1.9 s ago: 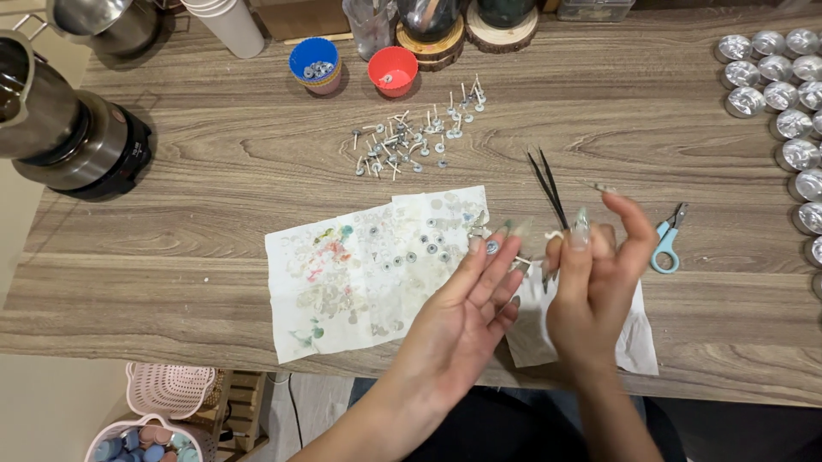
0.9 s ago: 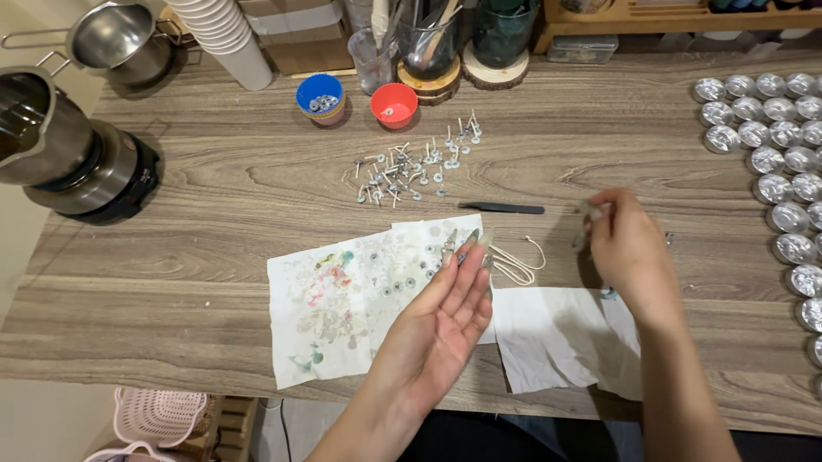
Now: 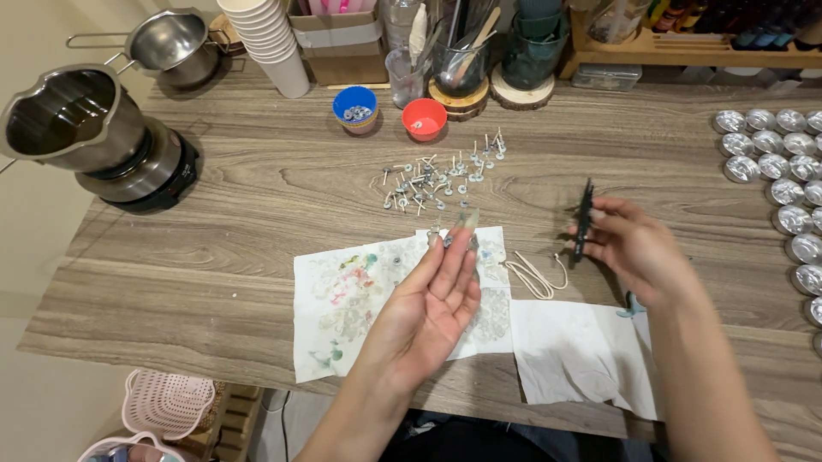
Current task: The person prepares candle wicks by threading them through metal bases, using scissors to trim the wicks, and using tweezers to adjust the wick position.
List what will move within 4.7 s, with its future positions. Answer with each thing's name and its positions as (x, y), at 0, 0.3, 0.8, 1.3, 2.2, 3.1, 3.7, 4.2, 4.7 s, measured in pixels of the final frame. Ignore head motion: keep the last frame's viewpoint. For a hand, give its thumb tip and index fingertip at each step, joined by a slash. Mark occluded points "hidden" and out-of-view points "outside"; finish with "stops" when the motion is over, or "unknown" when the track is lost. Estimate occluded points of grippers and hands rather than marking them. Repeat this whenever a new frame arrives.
black tweezers: (583, 221) (604, 240) (510, 292) (502, 287) (539, 332) (594, 249) (602, 257) stops
small round metal wick base: (447, 240) (448, 243) (463, 248) (478, 251) (512, 283) (509, 265) (506, 254) (528, 270) hidden
left hand: (433, 243)/(455, 233) (433, 245)/(453, 237) (445, 250)/(470, 238) (467, 258)/(490, 249) (502, 285)/(509, 268) (447, 246)/(458, 222) (490, 262)/(507, 244) (484, 270)/(525, 257) (519, 305)/(526, 265)
right hand: (599, 213)/(588, 203) (600, 224)/(582, 216) (499, 300)/(507, 281) (497, 299)/(501, 283) (533, 317)/(515, 327) (558, 271)/(577, 251) (574, 276)/(582, 241) (544, 271)/(589, 229) (547, 277)/(594, 238)

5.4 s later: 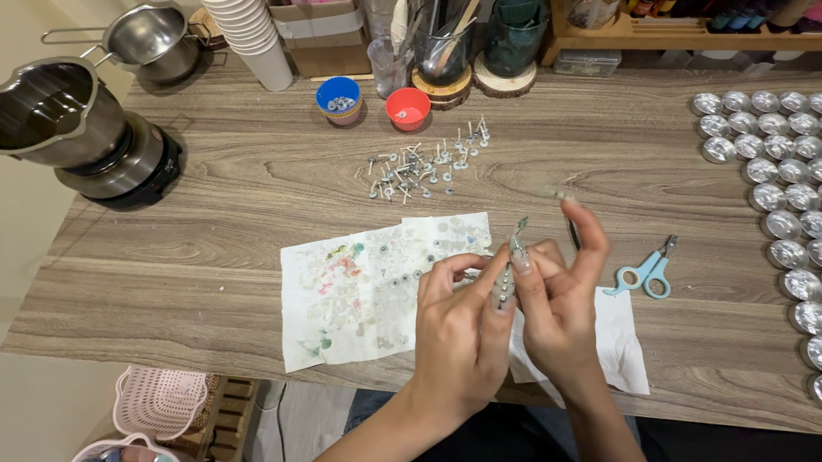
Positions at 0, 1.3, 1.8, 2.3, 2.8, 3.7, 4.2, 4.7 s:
light blue scissors: (650, 269) (650, 269) (646, 265) (691, 289) (697, 283) (539, 303) (530, 302) (645, 253)
long white wick string: hidden (515, 252) (515, 266) (521, 258) (507, 255) (519, 256) (508, 264) (476, 286)
left hand: (509, 291)/(504, 240) (533, 299)/(526, 239) (509, 283)/(520, 237) (497, 273)/(513, 225) (475, 273)/(493, 235) (503, 283)/(516, 240) (505, 271)/(516, 224) (410, 181)/(407, 156)
right hand: (518, 261)/(562, 201) (552, 244)/(588, 202) (635, 280)/(690, 267) (667, 291)/(726, 281) (681, 300)/(742, 273) (550, 322)/(507, 281) (530, 318)/(504, 280) (629, 275)/(660, 236)

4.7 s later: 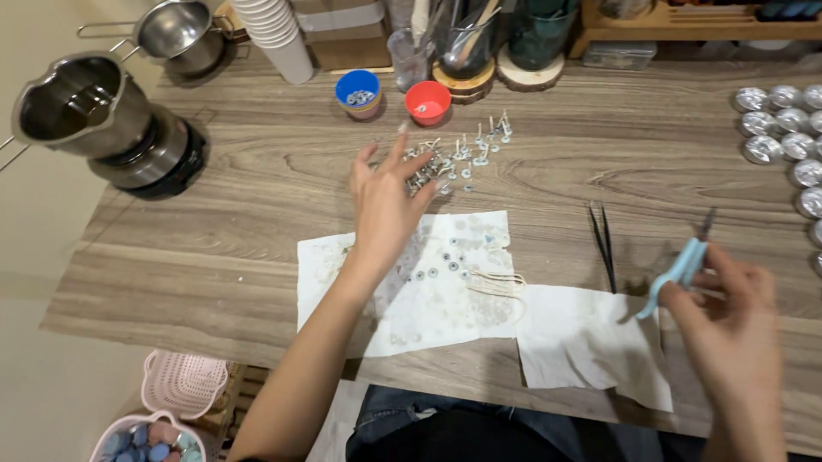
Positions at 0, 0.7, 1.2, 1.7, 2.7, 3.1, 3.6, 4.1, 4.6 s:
black tweezers: (604, 246) (604, 246) (604, 246) (604, 246) (598, 227) (576, 275) (520, 296) stops
long white wick string: (498, 289) (498, 289) (484, 279) (491, 273) (516, 271) stops
small round metal wick base: hidden hidden hidden hidden hidden (438, 250) (484, 259) (490, 266) (490, 268)
left hand: (431, 179)/(429, 153) (395, 242)/(377, 233) (392, 241)/(383, 231) (393, 245)/(379, 226) (381, 238)/(376, 225) (428, 245)/(428, 237) (471, 261)/(482, 245) (476, 266)/(486, 248) (477, 266)/(487, 249)
right hand: (665, 286)/(703, 245) (681, 290)/(695, 264) (483, 268)/(510, 244) (514, 274)/(523, 269) (597, 237)/(617, 235) (578, 288)/(560, 285) (527, 316)/(525, 301) stops

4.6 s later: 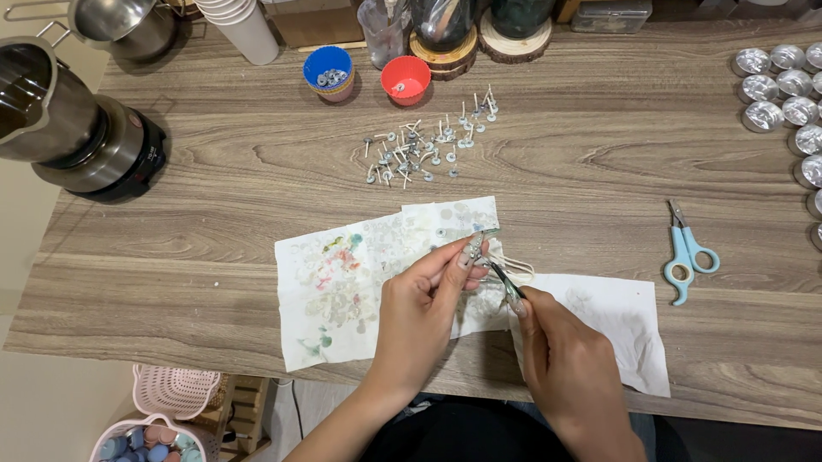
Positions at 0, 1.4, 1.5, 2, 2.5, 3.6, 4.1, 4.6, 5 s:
black tweezers: (511, 287) (511, 296) (507, 297) (522, 291) (516, 295) (527, 311) (514, 318) (511, 329) (518, 320)
small round metal wick base: (482, 261) (496, 264) (490, 265) (475, 249) (486, 256) (529, 285) (515, 282) (520, 286) (506, 282)
left hand: (467, 260)/(478, 239) (476, 268)/(491, 250) (475, 269)/(492, 254) (462, 252)/(474, 243) (470, 260)/(486, 249) (511, 290)/(542, 269) (497, 286)/(531, 281) (497, 286)/(523, 297) (488, 281)/(514, 276)
right hand: (518, 306)/(516, 291) (526, 308)/(499, 316) (523, 309)/(495, 319) (531, 313)/(529, 294) (518, 309)/(522, 301) (539, 313)/(508, 320) (525, 314)/(498, 330) (520, 329)/(509, 369) (529, 320)/(502, 329)

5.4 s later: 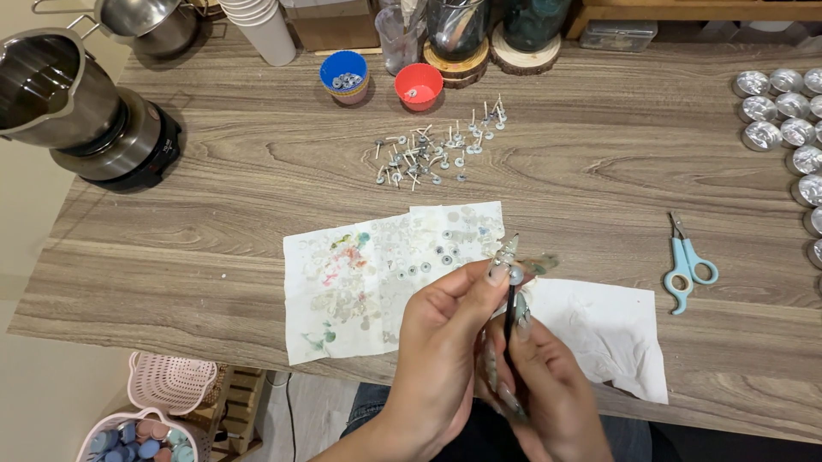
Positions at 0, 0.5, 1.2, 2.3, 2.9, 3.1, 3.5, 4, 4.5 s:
black tweezers: (510, 323) (503, 314) (501, 316) (526, 320) (520, 324) (509, 313) (530, 278) (564, 286) (580, 270)
small round metal wick base: (515, 275) (506, 262) (504, 270) (531, 273) (496, 276) (478, 266) hidden hidden hidden
left hand: (495, 275)/(526, 278) (486, 267)/(515, 263) (480, 267)/(513, 268) (490, 267)/(523, 266) (498, 292)/(498, 262) (486, 277)/(484, 254) (327, 54)/(324, 56) (342, 59)/(335, 52) (369, 77)/(365, 66)
right hand: (518, 325)/(492, 349) (511, 317)/(493, 344) (513, 322)/(495, 352) (541, 317)/(529, 358) (526, 309)/(509, 332) (519, 295)/(499, 313) (542, 275)/(526, 289) (576, 282)/(556, 297) (594, 285)/(570, 295)

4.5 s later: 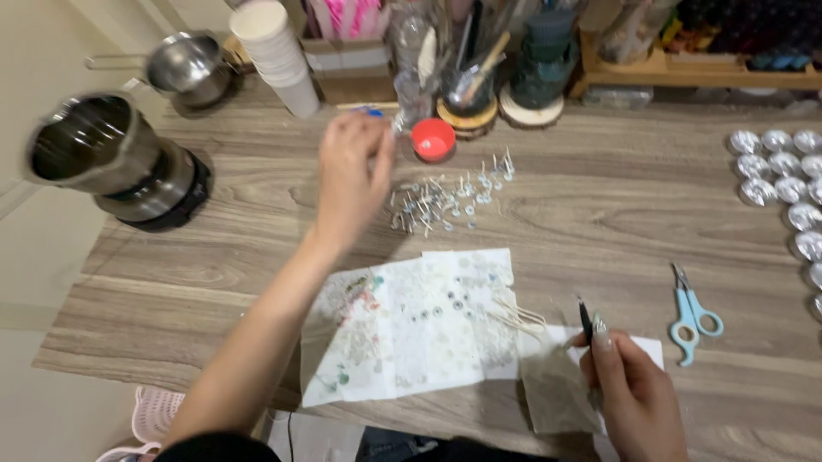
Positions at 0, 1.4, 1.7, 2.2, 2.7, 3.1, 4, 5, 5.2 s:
black tweezers: (588, 330) (568, 291) stops
long white wick string: (520, 317) (520, 317) (523, 325) (557, 317) (551, 326) (550, 348) (575, 378) (614, 374) (623, 375)
small round metal wick base: hidden hidden hidden hidden hidden hidden (454, 336) (545, 321) (550, 326)
left hand: (394, 148)/(391, 140) (450, 306)/(440, 287) (455, 300)/(442, 290) (442, 292)/(437, 300) (447, 326)/(437, 300) (459, 348)/(453, 319) (462, 352)/(457, 328) (534, 328)/(557, 319) (538, 329)/(563, 326)
right hand: (602, 344)/(579, 353) (556, 299)/(580, 285) (527, 348)/(548, 327) (562, 345)/(573, 338) (562, 352)/(555, 330) (561, 367)/(559, 344) (580, 366)/(579, 364) (594, 344)/(580, 363) (590, 343)/(581, 361)

